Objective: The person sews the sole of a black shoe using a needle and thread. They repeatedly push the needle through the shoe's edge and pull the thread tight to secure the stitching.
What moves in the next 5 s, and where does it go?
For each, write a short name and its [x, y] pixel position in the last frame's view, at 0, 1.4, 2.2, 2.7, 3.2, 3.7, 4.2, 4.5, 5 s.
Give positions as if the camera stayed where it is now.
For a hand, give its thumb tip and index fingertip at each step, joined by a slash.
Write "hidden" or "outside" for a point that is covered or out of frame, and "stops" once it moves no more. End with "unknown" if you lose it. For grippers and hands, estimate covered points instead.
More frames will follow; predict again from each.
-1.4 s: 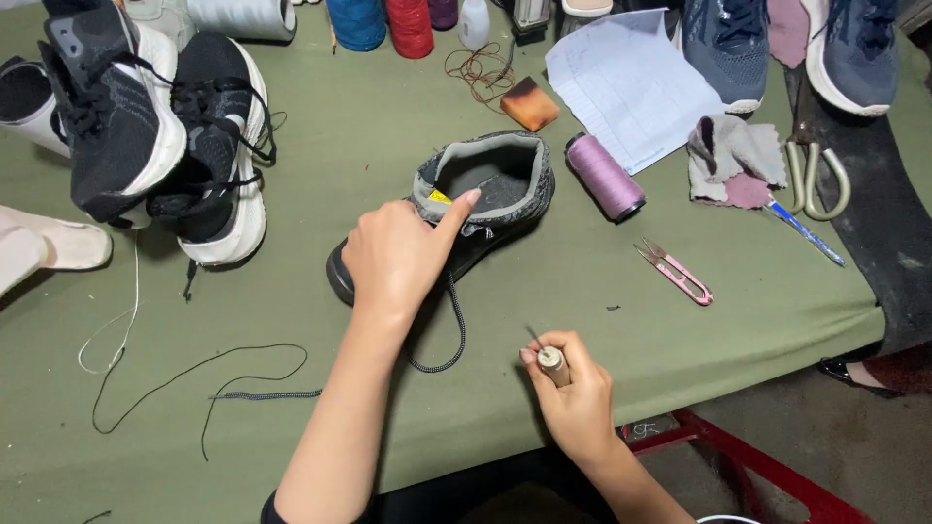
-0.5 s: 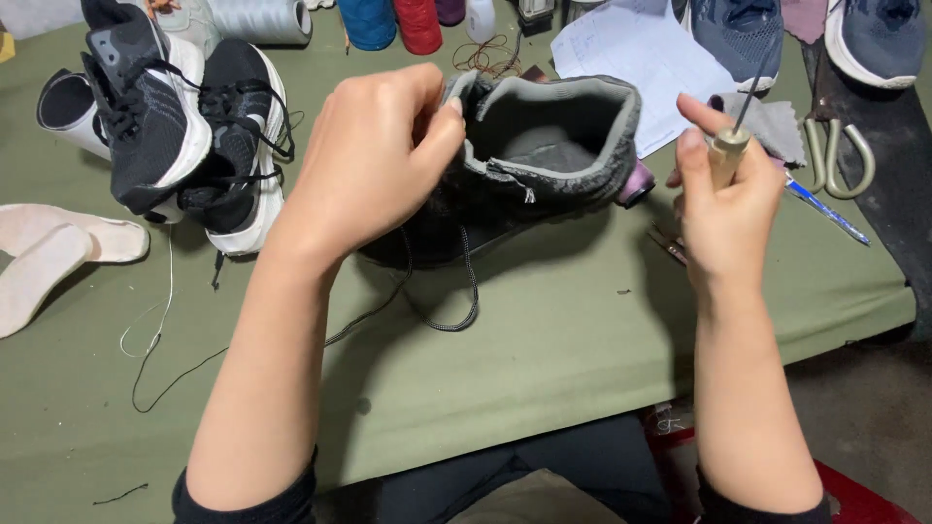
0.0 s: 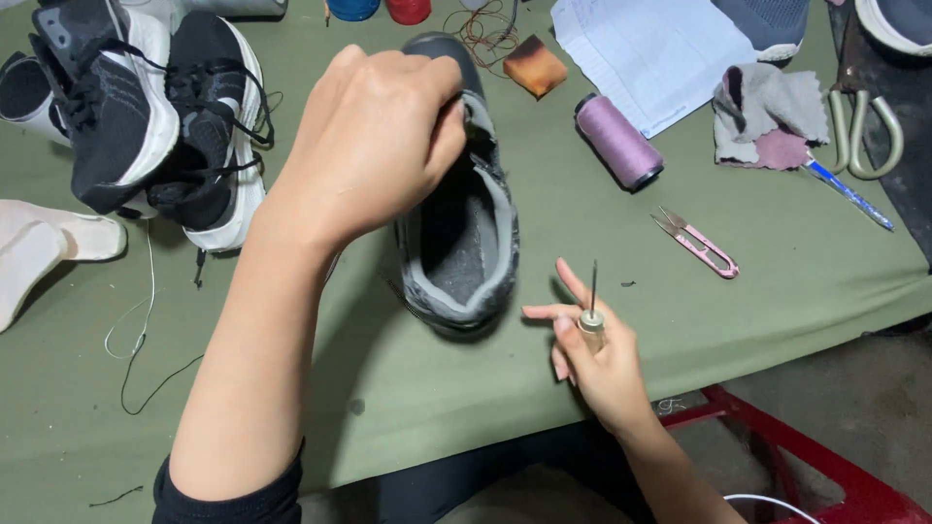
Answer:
black work shoe with grey collar: [459, 196] [496, 208] [526, 235] [519, 238] [505, 218] [506, 212] [475, 218] [518, 195] [496, 174]
wooden-handled sewing awl: [591, 323] hidden hidden [553, 360] [512, 334] [496, 344] [480, 335] [425, 304] [513, 215]
left hand: [447, 104]/[418, 124] [484, 282]/[461, 256] [509, 309]/[467, 254] [452, 267]/[439, 228] [425, 239]/[451, 242] [429, 267]/[470, 278] [420, 294]/[460, 301] [410, 210]/[432, 266] [487, 334]/[471, 282]
right hand: [561, 315]/[557, 273] [508, 314]/[504, 292] [531, 327]/[545, 348] [523, 367]/[509, 343] [467, 337]/[484, 299] [453, 369]/[469, 291] [477, 359]/[457, 303] [400, 317]/[388, 293] [479, 228]/[463, 191]

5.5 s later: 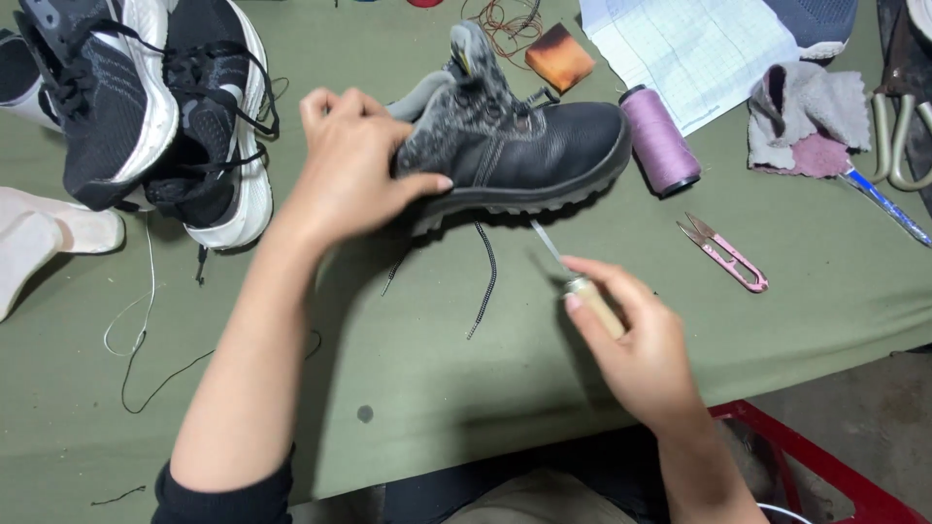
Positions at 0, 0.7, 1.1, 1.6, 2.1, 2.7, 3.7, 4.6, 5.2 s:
black work shoe with grey collar: [488, 153] [467, 138] [462, 134] [477, 131] [471, 136] [465, 136] [462, 132] stops
wooden-handled sewing awl: [585, 294] [492, 270] [522, 240] [514, 226] [494, 188] [473, 185] [489, 179] stops
left hand: [453, 186]/[420, 171] [421, 150]/[378, 164] [421, 143]/[378, 164] [477, 124]/[395, 120] [452, 112]/[395, 140] [453, 119]/[399, 148] [444, 115]/[401, 149] [452, 110]/[398, 138] [448, 107]/[404, 137]
right hand: [574, 298]/[565, 266] [492, 273]/[472, 245] [520, 238]/[504, 211] [519, 235]/[509, 200] [552, 215]/[522, 196] [519, 204]/[483, 186] [515, 196]/[518, 195] [537, 206]/[495, 166] [540, 208]/[494, 170]

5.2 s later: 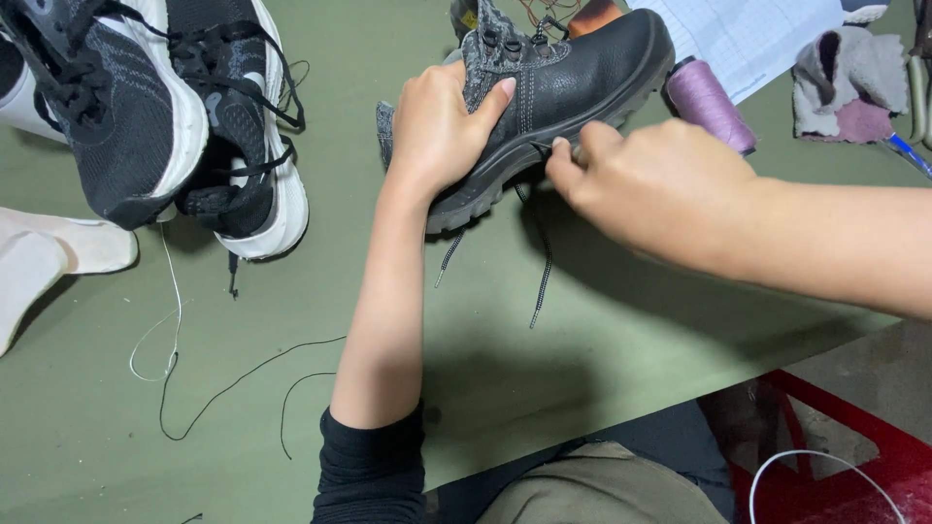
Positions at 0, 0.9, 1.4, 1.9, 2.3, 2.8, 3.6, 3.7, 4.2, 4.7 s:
black work shoe with grey collar: [524, 105] [528, 103] [534, 100] [533, 93] [526, 97] [524, 102] [533, 98] [537, 93] [578, 169] [570, 203]
wooden-handled sewing awl: [561, 151] [567, 149] [568, 149] [569, 143] [559, 150] [550, 149] [570, 158] [591, 192] [596, 260] [600, 316]
left hand: [508, 81]/[460, 116] [511, 83]/[453, 117] [515, 85]/[458, 118] [513, 78]/[452, 107] [505, 79]/[449, 113] [505, 86]/[446, 118] [513, 79]/[450, 112] [521, 89]/[464, 123] [624, 251]/[596, 237] [571, 310]/[566, 280]
right hand: [619, 186]/[567, 148] [580, 160]/[571, 153] [576, 157]/[570, 157] [569, 144]/[567, 156] [594, 162]/[580, 156] [588, 167]/[575, 152] [572, 149]/[565, 163] [584, 169]/[567, 171] [573, 303]/[596, 312] [612, 327]/[583, 300]

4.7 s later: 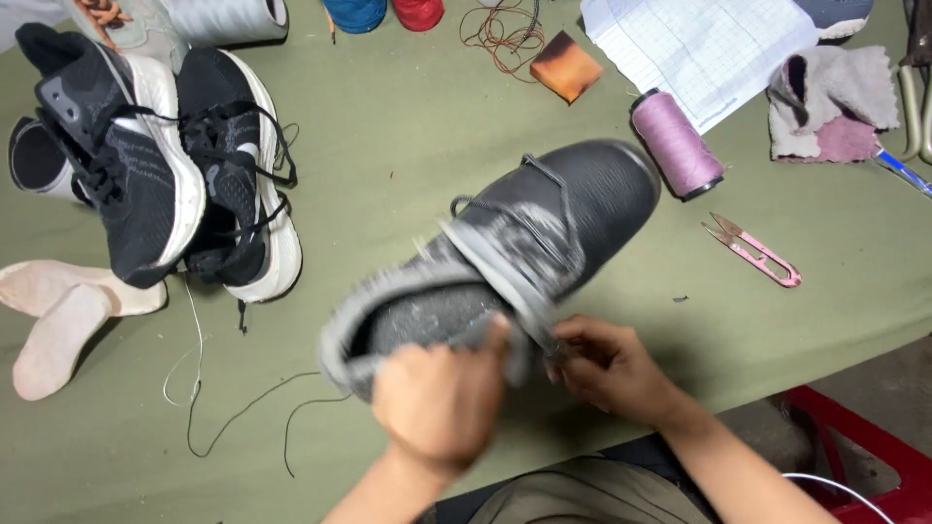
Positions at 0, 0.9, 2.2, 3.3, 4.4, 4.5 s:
black work shoe with grey collar: [495, 262] [392, 90] [471, 177] [464, 167] [479, 164] [473, 168]
wooden-handled sewing awl: [565, 349] [629, 237] [515, 245] [510, 246] [521, 245] [514, 255]
left hand: [493, 362]/[495, 331] [392, 139]/[323, 202] [443, 177]/[399, 226] [434, 168]/[408, 203] [460, 176]/[421, 207] [459, 174]/[419, 206]
right hand: [575, 360]/[549, 333] [418, 438]/[394, 390] [557, 258]/[539, 237] [520, 248]/[506, 243] [532, 258]/[516, 244] [523, 255]/[505, 244]

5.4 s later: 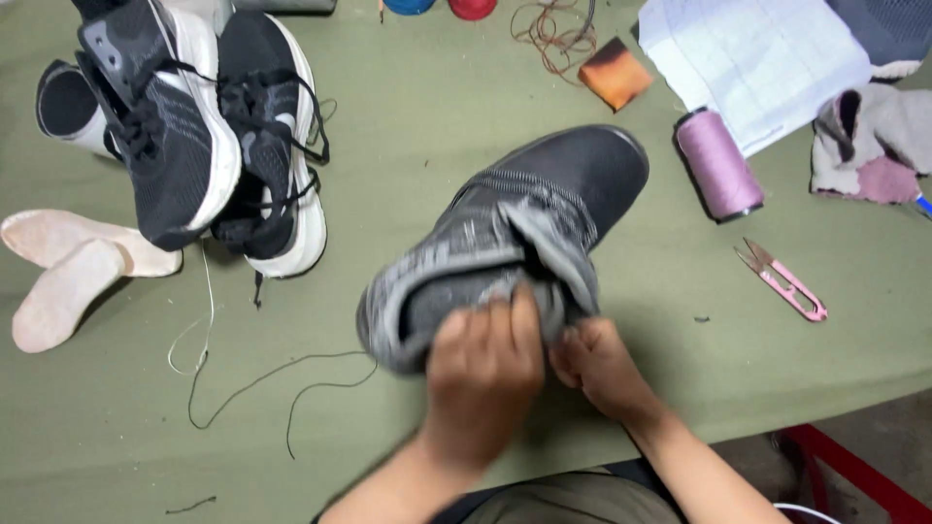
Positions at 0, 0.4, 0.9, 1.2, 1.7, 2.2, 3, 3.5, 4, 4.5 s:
black work shoe with grey collar: [510, 240] [499, 291] [560, 233] [557, 243] stops
length of black thread: [288, 365] [288, 365] [288, 365] [288, 365] [303, 366] [311, 406] [512, 344] [509, 332] [519, 318] [496, 362]
left hand: [525, 301]/[521, 309] [549, 358]/[532, 370] [510, 282]/[526, 299] [511, 336]/[517, 296] [292, 378]/[290, 374] [382, 453]/[391, 447] [487, 309]/[485, 310] [498, 313]/[489, 313] [491, 347]/[511, 310] [499, 333]/[504, 324]
right hand: [560, 325]/[571, 347] [568, 342]/[586, 367] [572, 348]/[573, 309] [578, 353]/[581, 318] [541, 388]/[531, 357] [502, 416]/[489, 383] [513, 380]/[476, 374] [510, 357]/[481, 338] [502, 376]/[477, 369] [535, 424]/[515, 379]

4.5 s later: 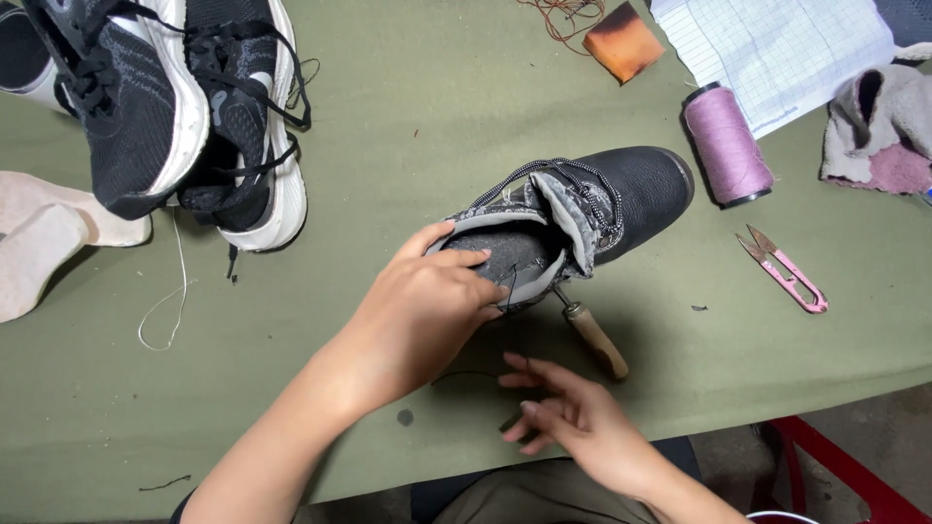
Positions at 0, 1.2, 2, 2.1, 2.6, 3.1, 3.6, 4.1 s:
length of black thread: [488, 342] [521, 349] [523, 359] [518, 364] [482, 352] [458, 348] [496, 279] hidden
left hand: [492, 312]/[498, 303] [532, 385]/[536, 385] [534, 390]/[526, 388] [526, 398]/[518, 391] [485, 389]/[477, 373] [434, 373]/[433, 360] [506, 313]/[503, 297] [510, 295]/[511, 292]
right hand: [525, 406]/[506, 360] [563, 398]/[542, 333] [550, 400]/[523, 368] [541, 386]/[509, 370] [539, 358]/[518, 331] [553, 311]/[508, 283] [530, 311]/[506, 273] [509, 239]/[550, 148]

